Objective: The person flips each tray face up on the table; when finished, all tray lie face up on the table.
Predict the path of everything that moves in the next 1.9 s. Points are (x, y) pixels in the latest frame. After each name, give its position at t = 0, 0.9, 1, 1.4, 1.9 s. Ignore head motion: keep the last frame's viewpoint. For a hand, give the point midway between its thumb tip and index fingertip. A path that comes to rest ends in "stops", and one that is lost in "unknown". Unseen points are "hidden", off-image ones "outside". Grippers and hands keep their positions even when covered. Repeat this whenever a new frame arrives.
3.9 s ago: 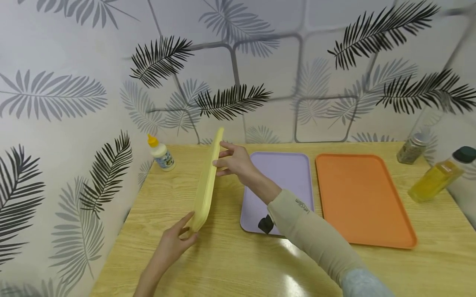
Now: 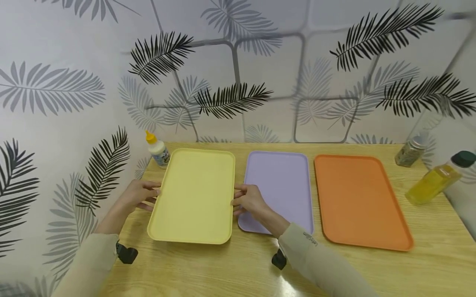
yellow tray: (195, 194) (201, 187) (202, 187) (203, 187) hidden
left hand: (168, 184) (178, 181) stops

